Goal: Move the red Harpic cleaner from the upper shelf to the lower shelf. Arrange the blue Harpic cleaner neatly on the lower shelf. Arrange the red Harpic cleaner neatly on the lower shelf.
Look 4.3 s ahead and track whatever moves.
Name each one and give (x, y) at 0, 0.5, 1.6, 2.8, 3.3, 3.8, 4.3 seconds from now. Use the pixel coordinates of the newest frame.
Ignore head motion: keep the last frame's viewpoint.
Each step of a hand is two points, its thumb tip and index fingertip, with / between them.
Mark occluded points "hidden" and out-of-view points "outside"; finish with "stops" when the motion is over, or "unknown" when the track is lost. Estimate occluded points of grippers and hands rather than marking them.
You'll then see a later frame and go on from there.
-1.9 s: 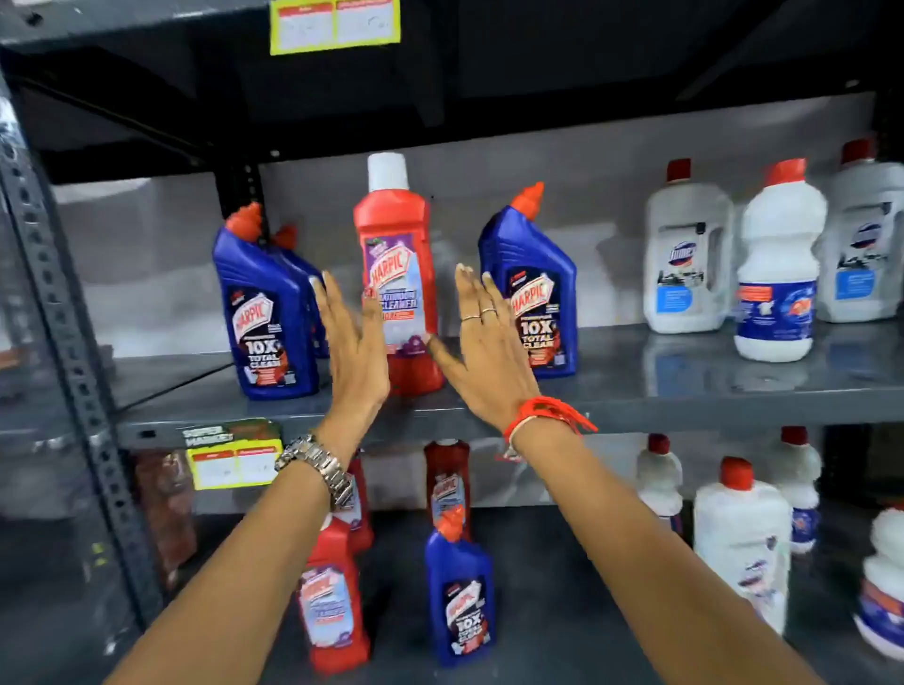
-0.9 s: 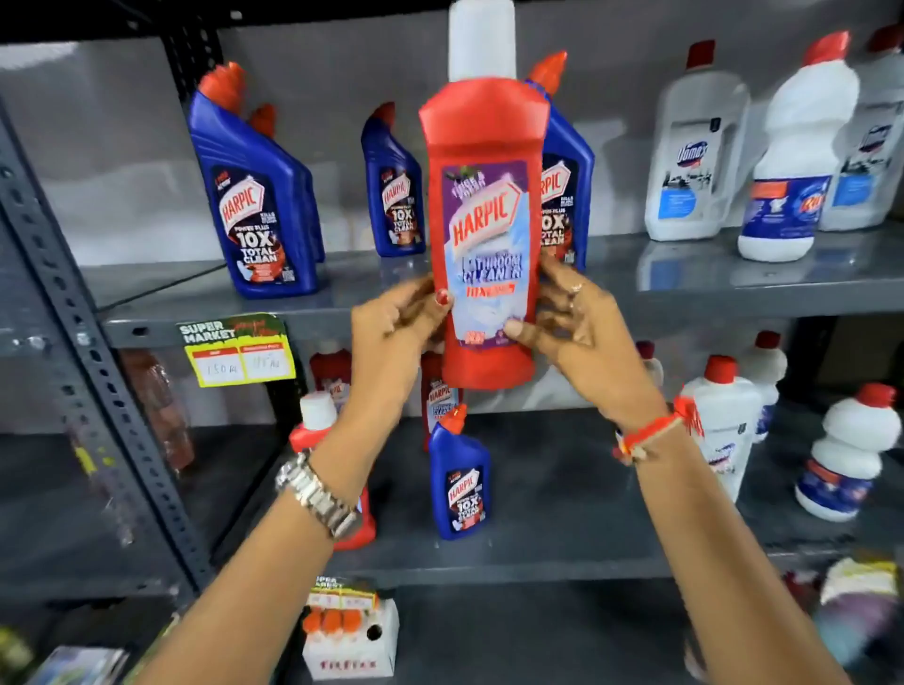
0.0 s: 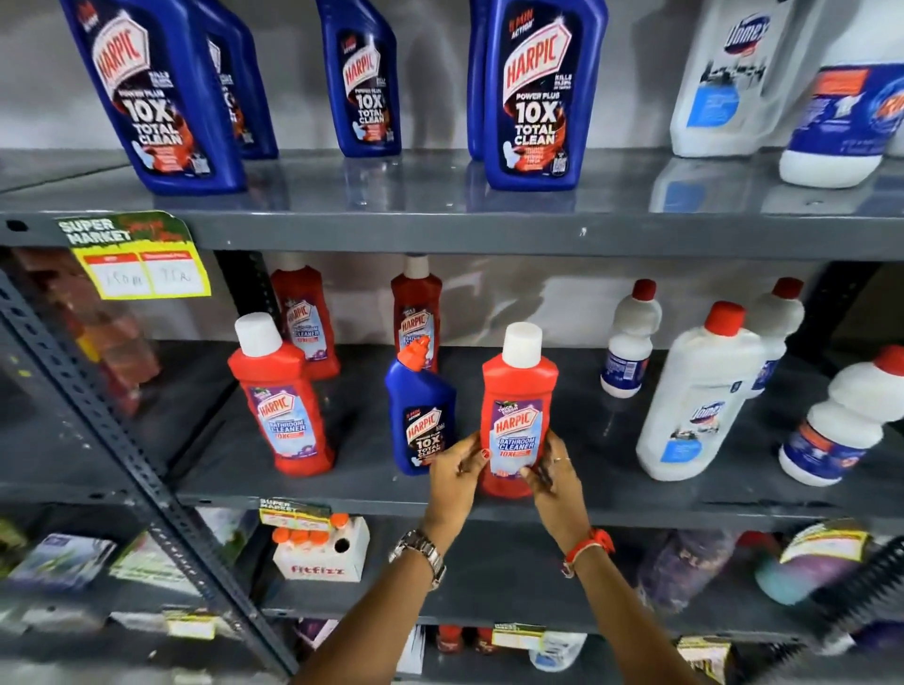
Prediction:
red Harpic bathroom cleaner bottle: (516, 414) (491, 424) (491, 424) (491, 424) (515, 414) (423, 396) (416, 394)
blue Harpic toilet cleaner bottle: (421, 410) (421, 410) (354, 291) (361, 62) stops
left hand: (486, 452)/(484, 423) (383, 435)/(362, 411) (291, 313)/(297, 290) (362, 283)/(354, 234) (491, 431)/(494, 415) (402, 411)/(410, 394) (357, 358)/(351, 316)
right hand: (520, 475)/(531, 431) (457, 461)/(460, 421) (374, 355)/(403, 305) (473, 223)/(479, 190) (530, 421)/(537, 409) (434, 408)/(444, 396) (468, 359)/(474, 321)

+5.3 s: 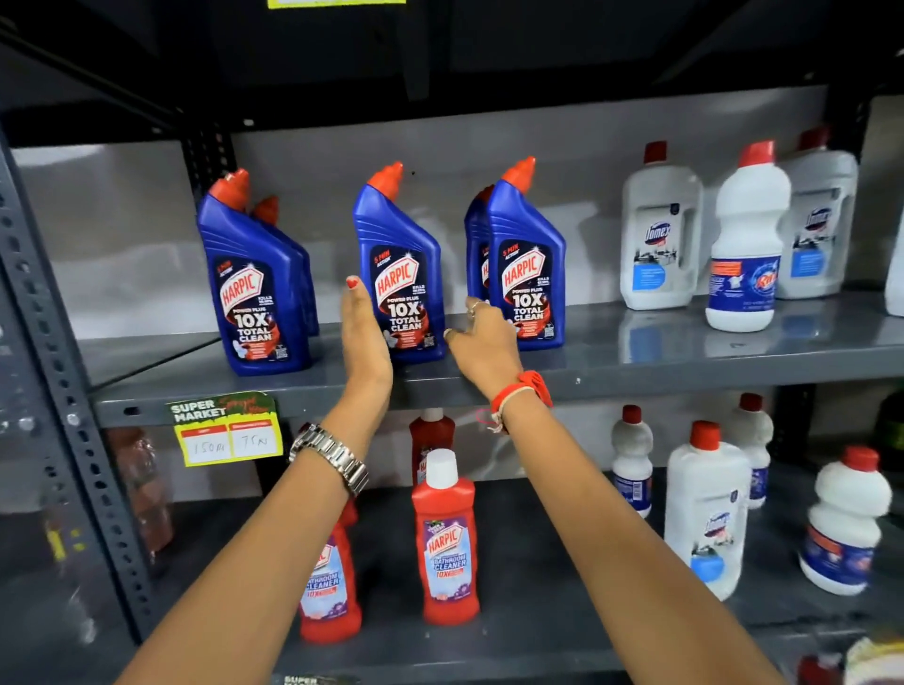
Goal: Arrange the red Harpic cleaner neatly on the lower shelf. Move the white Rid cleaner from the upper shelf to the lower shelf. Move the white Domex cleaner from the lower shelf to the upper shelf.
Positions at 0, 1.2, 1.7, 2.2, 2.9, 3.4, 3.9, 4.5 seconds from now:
blue Harpic toilet cleaner bottle: (400, 271) (391, 298) stops
white Rid bottle with red cap: (747, 240) (792, 238) outside (645, 512) (628, 529) stops
white Domex jug with red cap: (706, 511) (706, 511) (706, 511) (706, 511) (706, 511) (704, 510) (830, 440) (809, 186)
left hand: (353, 281)/(367, 278) (749, 247)/(730, 247) (837, 325)/(800, 299) (634, 544)/(610, 508) (610, 557)/(605, 537) (682, 531)/(683, 519) (790, 474)/(787, 449) (762, 200)/(795, 221)
right hand: (449, 332)/(461, 309) (751, 313)/(762, 273) (832, 411)/(834, 344) (640, 596)/(641, 528) (712, 585)/(712, 561) (743, 545)/(748, 536) (875, 498)/(878, 497) (861, 220)/(875, 226)

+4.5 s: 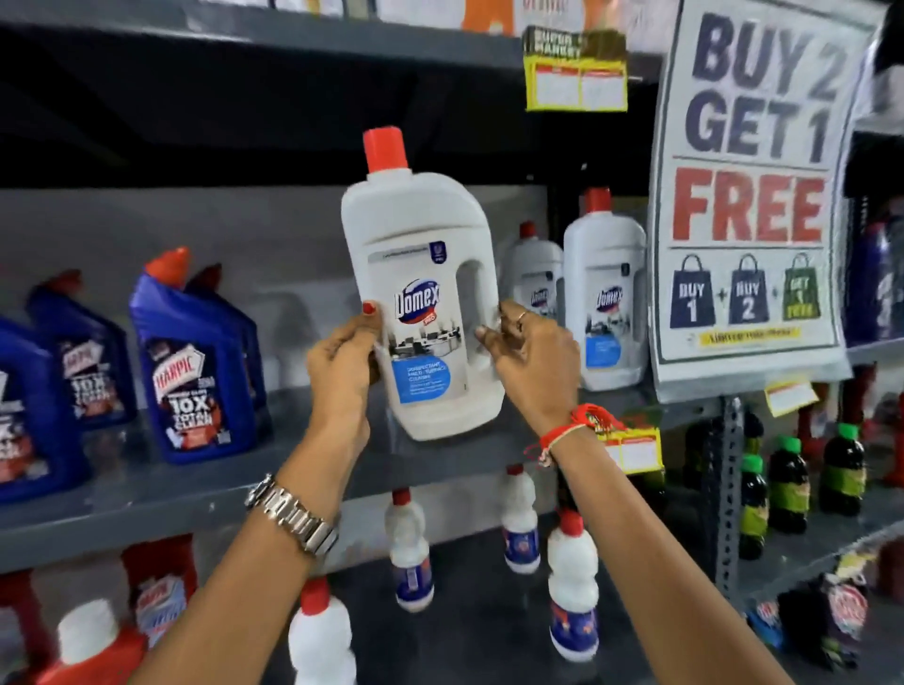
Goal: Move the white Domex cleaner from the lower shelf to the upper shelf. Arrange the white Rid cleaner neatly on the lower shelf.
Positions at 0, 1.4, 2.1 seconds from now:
white Domex jug with red cap: (424, 294) (429, 318) (429, 318)
left hand: (379, 307)/(396, 331) (371, 336)/(390, 328) outside/(269, 681)
right hand: (476, 324)/(491, 328) (458, 396)/(487, 357) outside/(363, 668)

